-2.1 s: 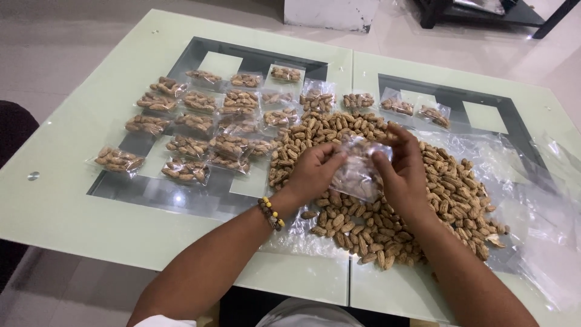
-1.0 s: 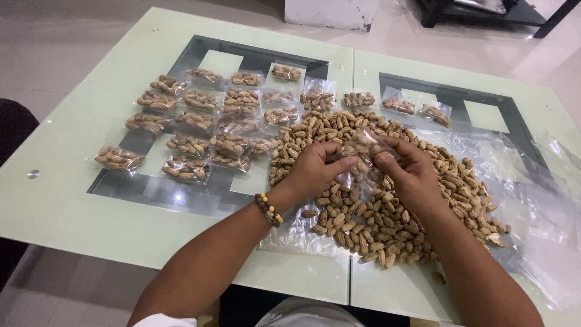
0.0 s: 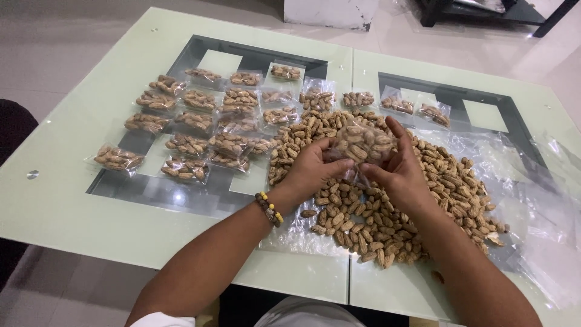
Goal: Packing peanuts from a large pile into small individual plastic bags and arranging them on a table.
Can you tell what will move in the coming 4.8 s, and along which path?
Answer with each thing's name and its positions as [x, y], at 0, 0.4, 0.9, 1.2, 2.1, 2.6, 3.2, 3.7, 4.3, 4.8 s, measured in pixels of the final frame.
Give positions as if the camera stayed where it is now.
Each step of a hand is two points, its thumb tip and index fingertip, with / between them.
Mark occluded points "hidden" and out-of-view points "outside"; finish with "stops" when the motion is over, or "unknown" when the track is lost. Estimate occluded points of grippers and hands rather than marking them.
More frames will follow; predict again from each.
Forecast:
small clear bag of peanuts: [362, 146] [363, 145] [314, 83] [184, 76] [200, 100] stops
small clear plastic bag: hidden hidden hidden hidden hidden hidden [513, 147] [432, 211] [390, 178] [388, 183]
left hand: [354, 162]/[349, 146] [351, 165]/[348, 154] [315, 103]/[315, 101] [179, 88]/[188, 84] [314, 137]/[344, 135] [351, 145]/[371, 123] [440, 194]/[450, 125] [413, 193]/[414, 159] [357, 170]/[357, 173] [396, 220]/[390, 154]
right hand: [360, 170]/[387, 116] [360, 166]/[387, 114] [376, 162]/[403, 110] [372, 160]/[393, 117] [537, 183]/[564, 179] [560, 200]/outside [539, 142]/[541, 139] [497, 169]/[492, 186] [424, 166]/[430, 160] [406, 171]/[403, 181]

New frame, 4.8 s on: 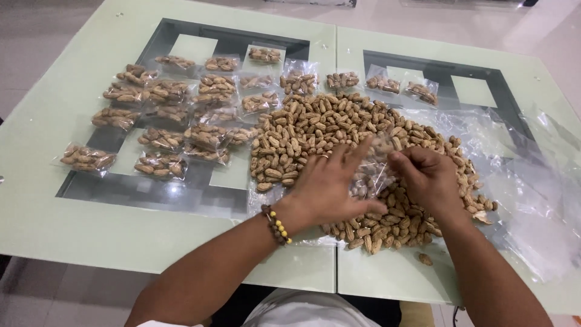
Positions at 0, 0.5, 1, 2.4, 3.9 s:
small clear plastic bag: [375, 168] [375, 159] [382, 179] [344, 128] [355, 138]
handful of peanuts: hidden hidden hidden [388, 163] [430, 149]
left hand: [383, 207]/[375, 138] [356, 187]/[371, 131] [362, 195]/[390, 151] [335, 161]/[327, 91] [341, 171]/[345, 103]
right hand: [394, 155]/[390, 165] [390, 158]/[388, 151] [414, 166]/[388, 182] [359, 171]/[362, 152] [449, 120]/[439, 112]

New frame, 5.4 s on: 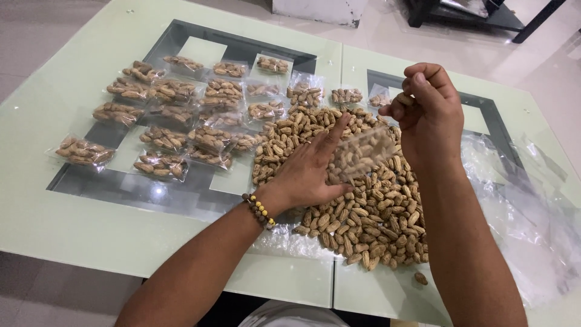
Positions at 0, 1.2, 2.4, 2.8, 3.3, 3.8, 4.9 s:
small clear plastic bag: [360, 154] [345, 138] [330, 132] [335, 131] [363, 140] [344, 129] [350, 136]
left hand: [351, 190]/[348, 115] [355, 175]/[326, 93] [330, 149]/[329, 121] [333, 151]/[332, 129] [342, 171]/[349, 155] [342, 161]/[347, 146] [346, 168]/[350, 151]
right hand: [416, 77]/[410, 73] [374, 115]/[381, 102] [337, 189]/[333, 181] [362, 167]/[359, 167] [429, 104]/[422, 97] [428, 67]/[437, 43] [388, 170]/[382, 157]

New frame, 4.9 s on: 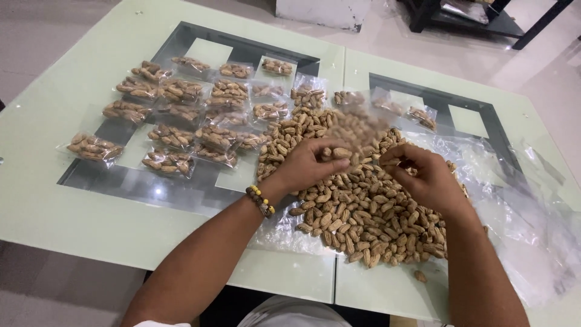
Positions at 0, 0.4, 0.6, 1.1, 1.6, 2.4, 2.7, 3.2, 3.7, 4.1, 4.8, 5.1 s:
small clear plastic bag: [352, 136] [369, 155] [372, 154] [345, 143] [346, 140] [346, 140] [346, 141] [340, 144] [339, 154] [342, 139] [340, 147] [339, 149]
single peanut in shell: [392, 162] [458, 120] [416, 126] [443, 118] hidden hidden hidden hidden hidden hidden hidden hidden
left hand: [348, 168]/[352, 151] [357, 188]/[364, 173] [357, 189]/[363, 175] [353, 170]/[360, 160] [353, 147]/[361, 146] [335, 136]/[343, 135] [343, 145]/[346, 145] [326, 135]/[337, 130] [327, 146]/[335, 137] [340, 145]/[340, 138] [335, 138]/[335, 140] [336, 141]/[337, 138]
right hand: [389, 170]/[383, 158] [441, 127]/[449, 111] [411, 132]/[409, 118] [428, 126]/[430, 110] [358, 151]/[357, 150] [348, 148]/[345, 148] [351, 148]/[348, 147] [353, 143]/[348, 138] [357, 143]/[349, 135] [350, 143]/[347, 143] stops

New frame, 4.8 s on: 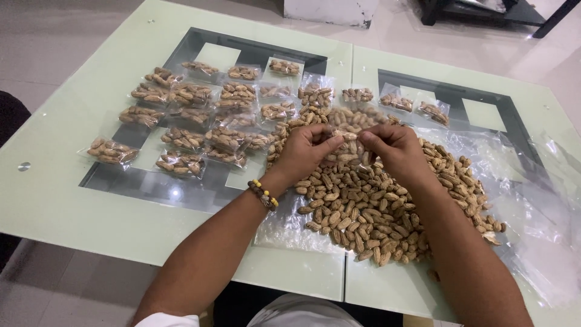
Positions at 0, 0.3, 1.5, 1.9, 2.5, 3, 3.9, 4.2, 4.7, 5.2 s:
small clear plastic bag: [349, 145] [348, 147] [283, 92] [276, 99] stops
small clear plastic bag: hidden hidden hidden hidden hidden hidden hidden [438, 146] [413, 179] [411, 186]
left hand: [343, 137]/[343, 138] [344, 139]/[344, 136] [297, 97]/[288, 83] [379, 253]/[390, 201] [417, 301]/[438, 290] [420, 289]/[427, 264] [420, 245]/[418, 202] [417, 199]/[404, 136] [390, 200]/[412, 137] [385, 201]/[410, 142]
right hand: [364, 137]/[358, 141] [362, 140]/[358, 143] [476, 151]/[476, 145] [569, 196]/[574, 191] [561, 200]/outside outside unknown

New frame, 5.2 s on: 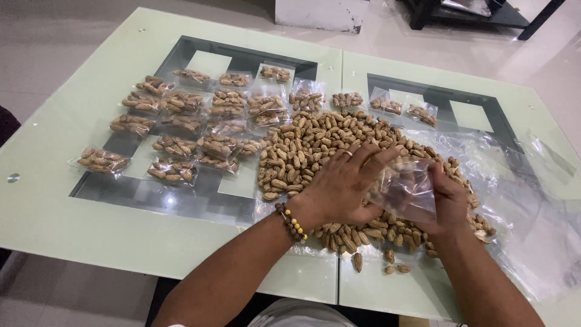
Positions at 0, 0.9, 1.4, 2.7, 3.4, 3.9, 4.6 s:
small clear plastic bag: [402, 189] [392, 177] [382, 184] [351, 128] [370, 147] [368, 144] [365, 142]
handful of peanuts: hidden hidden hidden [369, 189] [443, 132] [434, 109] [406, 105]
left hand: [377, 205]/[399, 146] [367, 194]/[383, 142] [365, 200]/[380, 137] [346, 160]/[333, 116] [357, 181]/[347, 142] [358, 179]/[346, 141] [362, 178]/[343, 140]
right hand: [439, 165]/[418, 171] [403, 169]/[409, 173] [385, 194]/[373, 189] [346, 206]/[346, 174] [442, 130]/[438, 134] [400, 117]/[410, 118] [389, 76]/[403, 89]

